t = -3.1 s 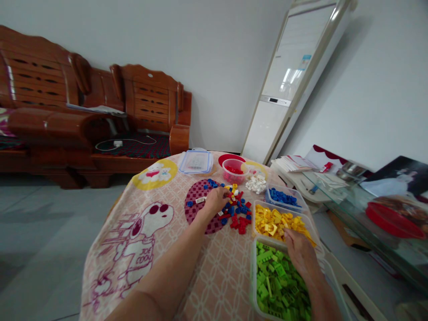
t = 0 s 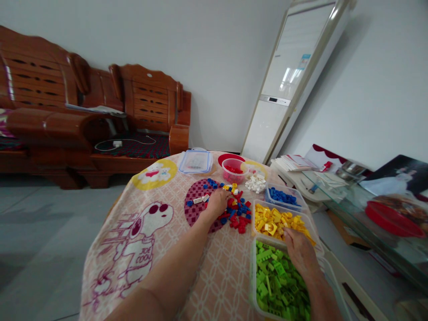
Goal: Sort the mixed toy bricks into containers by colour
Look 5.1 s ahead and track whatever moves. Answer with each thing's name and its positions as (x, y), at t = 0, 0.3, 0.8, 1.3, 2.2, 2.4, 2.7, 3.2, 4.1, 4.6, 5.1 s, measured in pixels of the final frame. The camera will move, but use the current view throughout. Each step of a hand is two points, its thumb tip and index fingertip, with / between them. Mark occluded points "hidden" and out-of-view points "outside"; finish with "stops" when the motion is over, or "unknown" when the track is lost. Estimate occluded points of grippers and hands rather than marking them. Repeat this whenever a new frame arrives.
left hand: (227, 198)/(231, 198) (228, 198)/(231, 200) (228, 198)/(226, 199) (232, 197)/(234, 197) (230, 199)/(232, 197) (232, 201)/(234, 202) (234, 203)/(235, 203) (257, 214)/(261, 213) (227, 187)/(231, 186) (220, 184)/(223, 183) (230, 185)/(230, 183)

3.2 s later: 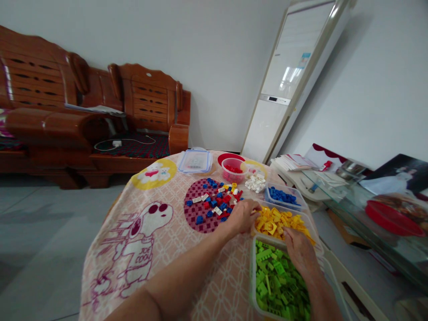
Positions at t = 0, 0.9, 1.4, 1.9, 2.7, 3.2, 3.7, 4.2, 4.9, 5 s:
left hand: (257, 214)/(261, 212) (227, 187)/(231, 186) (220, 184)/(223, 182) (230, 184)/(230, 183) (239, 191)/(241, 190) (230, 189)/(231, 189) (235, 192)/(232, 189) (265, 205)/(264, 201) (237, 194)/(238, 193) (237, 193)/(239, 192)

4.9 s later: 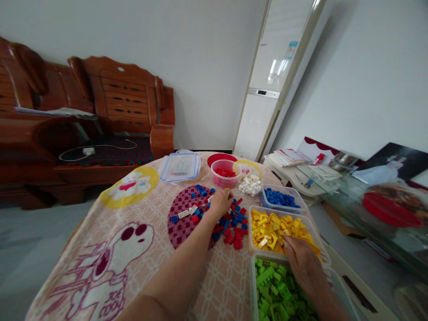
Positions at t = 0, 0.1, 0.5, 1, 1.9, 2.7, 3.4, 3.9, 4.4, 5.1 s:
clear tub of yellow bricks: (284, 234) (284, 234) (284, 234) (284, 234) (284, 234) (284, 234) (284, 234) (291, 235) (295, 236) (296, 236)
small yellow brick: (227, 190) (227, 190) (227, 190) (238, 197) (269, 216) hidden hidden hidden hidden hidden
left hand: (231, 200)/(232, 199) (231, 200)/(233, 198) (260, 208)/(263, 206) (231, 198)/(232, 198) (273, 220)/(278, 216) (246, 238)/(250, 219) (242, 213)/(245, 208) (259, 230)/(257, 229) unknown
right hand: (287, 243)/(278, 238) (287, 243)/(279, 238) (287, 243)/(279, 239) (287, 243)/(279, 240) (287, 242)/(279, 238) (287, 241)/(279, 236) (286, 241)/(279, 238) (290, 241)/(283, 238) (299, 241)/(294, 234) (302, 243)/(297, 240)

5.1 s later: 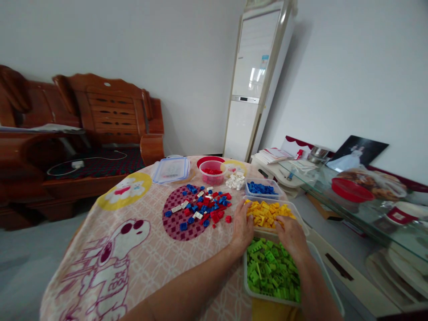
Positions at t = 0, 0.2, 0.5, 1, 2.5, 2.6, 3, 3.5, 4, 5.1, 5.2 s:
clear tub of green bricks: (279, 270) (279, 269) (282, 257) stops
small white brick: hidden hidden hidden hidden (208, 192) (208, 192) (208, 192) (207, 192) (207, 191) (209, 176) (217, 174)
left hand: (249, 218)/(251, 204) (246, 220)/(252, 205) (246, 219)/(253, 206) (197, 188)/(201, 179) (181, 191)/(185, 187) (180, 191)/(185, 186) (181, 192)/(185, 187) (182, 190)/(186, 186) stops
right hand: (277, 221)/(275, 221) (278, 219)/(275, 217) (280, 216)/(277, 214) (250, 219)/(244, 217) (231, 186)/(230, 186) (230, 186)/(229, 187) (218, 180)/(216, 180) (205, 193)/(203, 190) (205, 189)/(204, 188) (214, 178)/(211, 176) (220, 176)/(219, 173)

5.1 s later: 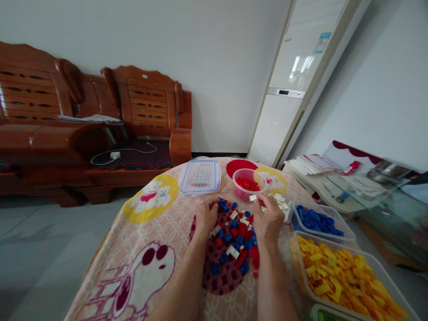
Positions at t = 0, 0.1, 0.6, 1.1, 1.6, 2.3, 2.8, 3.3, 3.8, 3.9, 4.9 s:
long flat white brick: (216, 230) (216, 230) (216, 230) (216, 230) (216, 230) (216, 229) (232, 207) (232, 207) (253, 205) (257, 204) hidden
short white brick: (234, 215) (234, 215) (234, 215) (232, 214) (272, 200) hidden hidden hidden hidden hidden hidden
small white brick: (253, 198) (264, 197) hidden hidden hidden hidden hidden hidden hidden hidden hidden
left hand: (215, 205)/(220, 200) (215, 205)/(220, 200) (215, 205)/(220, 200) (216, 205)/(220, 200) (214, 205)/(219, 199) (212, 203)/(215, 199) (235, 210)/(236, 206) (234, 212)/(237, 207) (234, 211)/(236, 207) (233, 210)/(234, 206) (196, 197)/(197, 193)
right hand: (259, 202)/(255, 197) (270, 202)/(266, 195) (243, 205)/(238, 203) (232, 214)/(227, 212) (270, 203)/(272, 194) (222, 227)/(218, 226) (237, 207)/(233, 209) (234, 207)/(232, 205) (258, 202)/(254, 199) (264, 202)/(260, 198) (210, 228)/(207, 228)

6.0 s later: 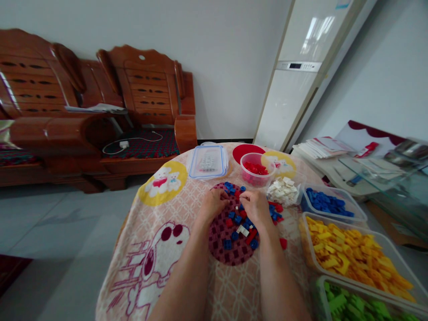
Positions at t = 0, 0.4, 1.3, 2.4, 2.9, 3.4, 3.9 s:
left hand: (228, 203)/(230, 201) (227, 201)/(229, 200) (229, 200)/(231, 199) (240, 194)/(242, 191) (249, 204)/(250, 197) (239, 204)/(247, 196) (243, 200)/(246, 195)
right hand: (243, 198)/(238, 202) (238, 208)/(237, 208) (273, 187)/(271, 182) (254, 190)/(251, 189) (278, 187)/(280, 180) (267, 190)/(262, 188) (254, 204)/(252, 205)

